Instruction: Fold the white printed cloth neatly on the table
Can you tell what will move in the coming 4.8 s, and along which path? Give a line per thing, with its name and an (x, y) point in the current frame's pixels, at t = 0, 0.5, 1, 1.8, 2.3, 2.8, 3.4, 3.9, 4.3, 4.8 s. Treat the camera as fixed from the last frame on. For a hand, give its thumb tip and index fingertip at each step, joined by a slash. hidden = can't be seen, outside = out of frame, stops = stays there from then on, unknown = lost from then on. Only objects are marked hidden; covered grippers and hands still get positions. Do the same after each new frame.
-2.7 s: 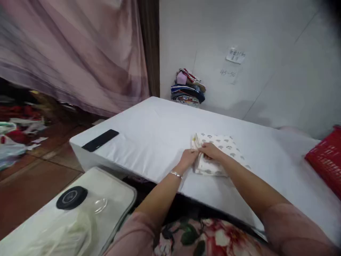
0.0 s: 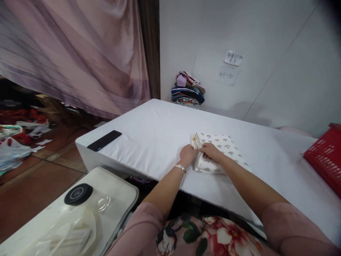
right hand: (200, 151)/(202, 151) (198, 149)/(201, 151) (198, 150)/(202, 151) (199, 150)/(201, 151) (198, 153)/(197, 153) (201, 150)/(200, 144) (193, 139)/(192, 135) (215, 146)/(214, 140) (206, 162)/(203, 152) (203, 169)/(197, 158)

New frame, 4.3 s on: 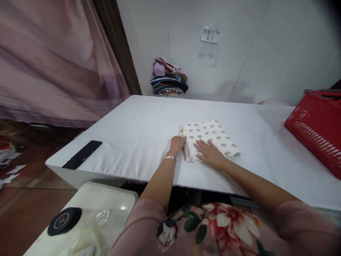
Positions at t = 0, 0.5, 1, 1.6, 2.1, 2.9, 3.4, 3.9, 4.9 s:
white printed cloth: (207, 140) (208, 140) (208, 140) (205, 140) (208, 143) (209, 142) (211, 138) (201, 101) (198, 129)
left hand: (186, 138)/(185, 143) (186, 138)/(185, 142) (185, 138)/(185, 142) (185, 137)/(184, 141) (185, 136)/(179, 132) (187, 130)/(183, 129) (188, 128)/(189, 123) (182, 114)/(184, 106) (184, 145)/(187, 142)
right hand: (197, 152)/(194, 143) (195, 160)/(188, 151) (195, 163)/(188, 155) (218, 156)/(218, 146) (220, 131)/(223, 128) (218, 118)/(217, 110) (230, 117)/(223, 102) (229, 111)/(224, 100) (224, 137)/(221, 137)

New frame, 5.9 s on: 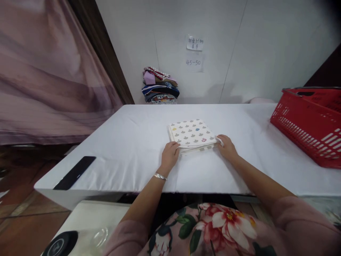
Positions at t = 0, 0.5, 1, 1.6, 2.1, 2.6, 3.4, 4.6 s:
left hand: (178, 148)/(181, 145) (178, 144)/(180, 142) (192, 149)/(193, 145) (190, 140)/(189, 145) (190, 139)/(188, 145) (190, 138)/(188, 143) (198, 138)/(197, 136) (212, 134)/(208, 138)
right hand: (219, 143)/(216, 137) (213, 146)/(208, 142) (214, 145)/(210, 141) (214, 144)/(210, 140) (218, 145)/(215, 144) (218, 143)/(216, 140) (217, 144)/(214, 139) (215, 141)/(213, 139)

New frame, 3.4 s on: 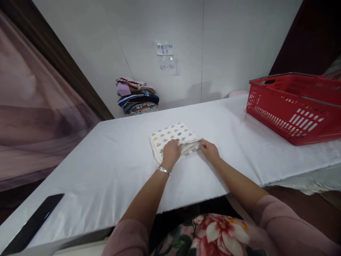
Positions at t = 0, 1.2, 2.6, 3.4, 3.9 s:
left hand: (181, 145)/(180, 142) (194, 137)/(192, 142) (187, 133)/(185, 133) (177, 135)/(173, 131) (189, 153)/(188, 144)

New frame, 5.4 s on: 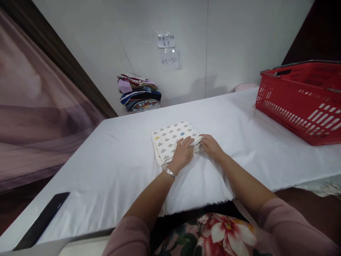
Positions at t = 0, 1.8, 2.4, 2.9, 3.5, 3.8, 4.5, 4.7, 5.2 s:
left hand: (192, 150)/(194, 150) (195, 145)/(196, 146) (197, 148)/(200, 146) (201, 150)/(202, 150) (200, 151)/(202, 150) (201, 149)/(203, 148) (189, 155)/(192, 153) (184, 156)/(187, 156) (185, 156)/(187, 156)

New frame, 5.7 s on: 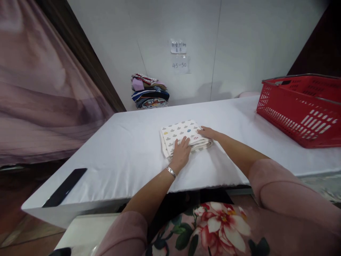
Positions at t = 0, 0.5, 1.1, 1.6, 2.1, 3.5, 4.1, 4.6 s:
left hand: (186, 150)/(190, 149) (186, 150)/(188, 150) (185, 151)/(188, 149) (184, 152)/(187, 150) (182, 153)/(184, 152) (174, 153)/(180, 148) (173, 159)/(175, 151) (171, 152)/(174, 151)
right hand: (197, 130)/(199, 128) (209, 147)/(205, 145) (206, 145)/(203, 144) (206, 146)/(204, 145) (209, 143)/(204, 139) (207, 143)/(202, 141) (208, 146)/(202, 144) (201, 143)/(197, 145)

